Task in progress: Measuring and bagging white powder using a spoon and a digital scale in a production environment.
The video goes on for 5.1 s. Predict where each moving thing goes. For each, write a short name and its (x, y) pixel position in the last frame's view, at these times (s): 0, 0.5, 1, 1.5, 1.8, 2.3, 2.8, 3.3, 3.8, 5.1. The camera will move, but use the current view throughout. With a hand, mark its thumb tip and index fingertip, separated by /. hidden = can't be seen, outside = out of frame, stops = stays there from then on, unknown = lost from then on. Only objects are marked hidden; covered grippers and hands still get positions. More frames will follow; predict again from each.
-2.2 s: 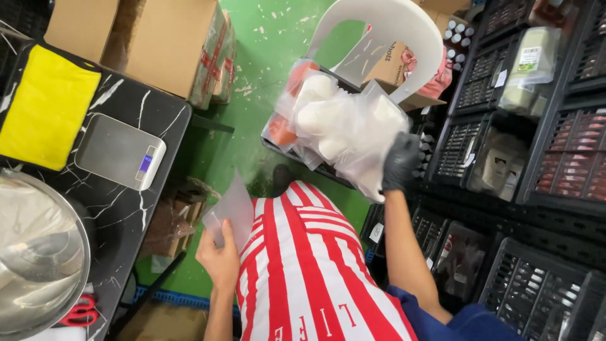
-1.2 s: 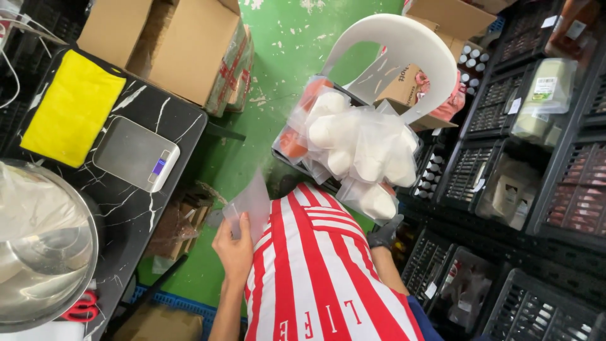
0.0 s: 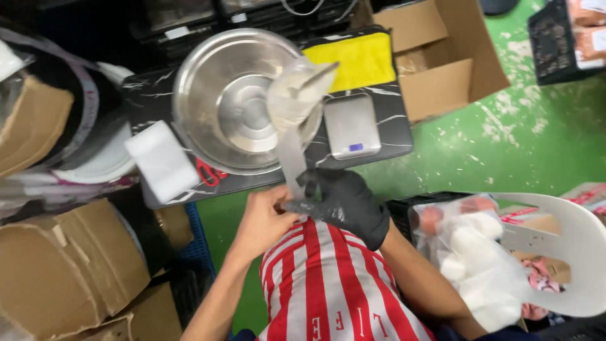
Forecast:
small translucent plastic bag: (292, 166) (209, 125) (190, 81) (198, 62) (214, 78) (227, 93) (223, 88) (233, 96) (219, 161) (262, 140)
metal spoon: (314, 80) (314, 80) (314, 80) (314, 80) (314, 80) (314, 80) (314, 80) (314, 80) (314, 80) (307, 69)
left hand: (299, 213)/(291, 212) (231, 154)/(229, 166) (224, 127)/(214, 134) (249, 111)/(247, 85) (182, 83)/(163, 74) (176, 79)/(176, 86) (178, 77)/(171, 81) (181, 107)/(172, 117) (218, 168)/(257, 121) (223, 110)/(254, 118)
right hand: (294, 201)/(304, 181) (244, 157)/(250, 160) (241, 93)/(243, 100) (252, 98)/(244, 87) (258, 65)/(248, 81) (267, 92)/(262, 102) (264, 93)/(262, 106) (272, 82)/(272, 93) (259, 140)/(256, 137) (302, 80)/(309, 75)

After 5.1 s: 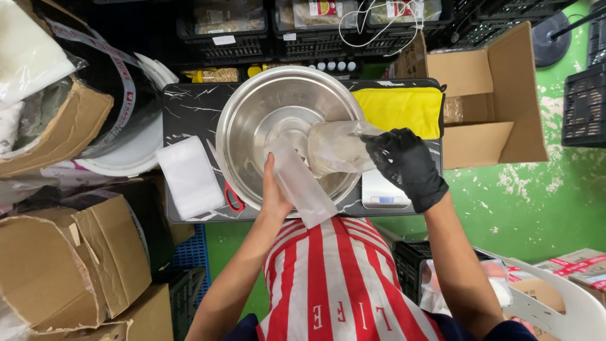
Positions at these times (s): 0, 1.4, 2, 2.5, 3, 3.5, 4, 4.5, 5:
small translucent plastic bag: (301, 185) (282, 180) (306, 164) (318, 163) (323, 163) (282, 154) (286, 138) (264, 121) (306, 149)
metal spoon: (369, 137) (391, 153) (407, 156) (412, 159) (349, 164) (394, 197) (318, 216) (414, 180) (357, 142)
left hand: (270, 152)/(294, 156) (288, 170)/(278, 156) (327, 195)/(299, 133) (330, 199)/(321, 131) (337, 188)/(321, 126) (236, 178)/(282, 74) (250, 168)/(297, 44) (284, 151)/(250, 90) (319, 167)/(296, 124)
right hand: (362, 148)/(369, 144) (419, 147)/(404, 151) (436, 149)/(422, 152) (447, 149)/(435, 151) (364, 169)/(355, 167) (428, 159)/(402, 160) (332, 177)/(340, 166) (421, 187)/(409, 181) (360, 150)/(353, 138)

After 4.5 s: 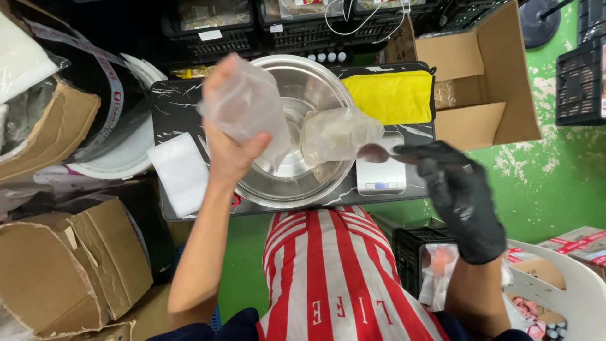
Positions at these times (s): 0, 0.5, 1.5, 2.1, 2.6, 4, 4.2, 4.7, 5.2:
small translucent plastic bag: (248, 106) (296, 137) (302, 146) (309, 145) (312, 142) (286, 146) (289, 146) (306, 145) (316, 147)
metal spoon: (402, 157) (346, 126) (381, 144) (410, 146) (321, 149) (381, 147) (385, 146) (405, 147) (320, 153)
left hand: (270, 135)/(232, 75) (311, 154)/(284, 113) (315, 166)/(289, 117) (314, 171)/(301, 115) (319, 165)/(302, 111) (300, 168)/(273, 123) (303, 168)/(278, 122) (310, 172)/(300, 116) (317, 179)/(315, 116)
right hand: (410, 164)/(397, 159) (349, 134)/(342, 123) (405, 143)/(392, 138) (445, 144)/(430, 144) (336, 162)/(329, 154) (403, 142)/(395, 138) (410, 143)/(397, 137) (444, 146)/(427, 144) (349, 156)/(339, 151)

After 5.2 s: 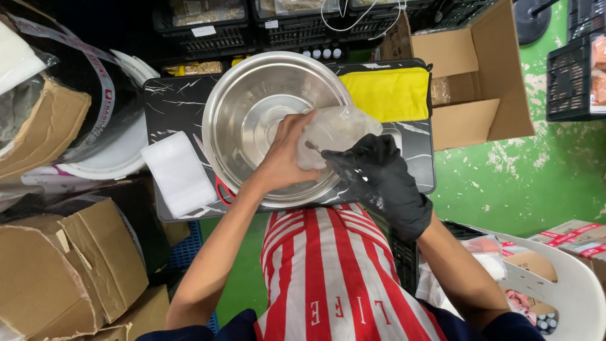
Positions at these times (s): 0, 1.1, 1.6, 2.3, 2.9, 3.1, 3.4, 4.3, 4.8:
small translucent plastic bag: (315, 145) (281, 146) (290, 149) (305, 151) (312, 145) (296, 146) (288, 150) (291, 152) (301, 149)
metal spoon: (322, 152) (371, 145) (379, 142) (406, 150) (333, 150) (398, 145) (350, 137) (374, 150) (405, 156)
left hand: (317, 177)/(315, 113) (297, 164)/(267, 125) (307, 167)/(280, 122) (307, 178)/(303, 121) (317, 169)/(304, 115) (308, 164)/(288, 119) (303, 168)/(281, 124) (306, 171)/(284, 127) (311, 175)/(291, 122)
right hand: (351, 154)/(341, 149) (388, 137)/(378, 139) (406, 137)/(392, 136) (442, 142)/(433, 144) (353, 161)/(344, 156) (413, 143)/(409, 149) (356, 146)/(350, 141) (402, 149)/(386, 143) (441, 153)/(427, 153)

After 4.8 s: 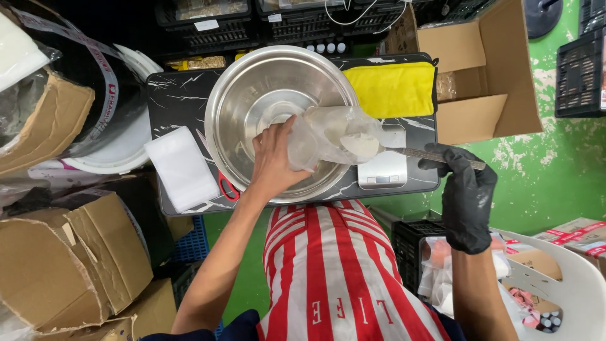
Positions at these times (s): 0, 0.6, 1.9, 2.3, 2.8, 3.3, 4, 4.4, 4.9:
small translucent plastic bag: (303, 145) (310, 141) (292, 149) (294, 149) (310, 144) (294, 145) (288, 157) (397, 204) (407, 164)
metal spoon: (409, 152) (314, 155) (379, 146) (394, 148) (363, 156) (321, 161) (406, 168) (494, 168) (533, 149)
left hand: (314, 171)/(293, 117) (320, 163)/(294, 114) (308, 164)/(282, 121) (304, 168)/(286, 121) (313, 167)/(293, 117) (308, 159)/(277, 120) (298, 172)/(280, 133) (403, 229)/(407, 169) (428, 201)/(399, 140)
right hand: (446, 148)/(432, 148) (330, 179)/(333, 168) (405, 146)/(389, 141) (429, 147)/(415, 142) (389, 152)/(375, 150) (339, 196)/(339, 187) (440, 180)/(426, 168) (536, 182)/(516, 175) (580, 159)/(553, 154)

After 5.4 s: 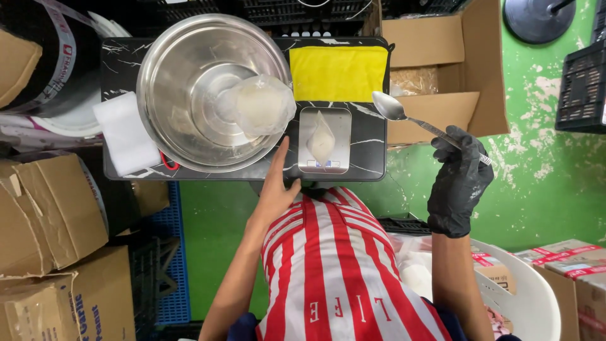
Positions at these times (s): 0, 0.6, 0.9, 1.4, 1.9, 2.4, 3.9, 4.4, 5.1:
small translucent plastic bag: (321, 140) (326, 142) (265, 162) (181, 108) (190, 110) (195, 110) (295, 153) (329, 135) (329, 135)
metal spoon: (428, 127) (426, 143) (332, 123) (243, 110) (272, 116) (270, 119) (366, 133) (420, 136) (427, 134)
left hand: (298, 184)/(288, 138) (330, 163)/(321, 118) (281, 176)/(255, 125) (202, 123)/(156, 84) (215, 145)/(167, 81) (204, 133)/(179, 82) (297, 176)/(303, 125) (321, 177)/(305, 117) (333, 171)/(319, 102)
right hand: (469, 140)/(451, 133) (465, 156)/(448, 148) (360, 121)/(352, 118) (247, 110)/(243, 103) (292, 116)/(284, 110) (296, 120)/(289, 115) (396, 155)/(388, 143) (456, 154)/(443, 146) (463, 149)/(450, 141)

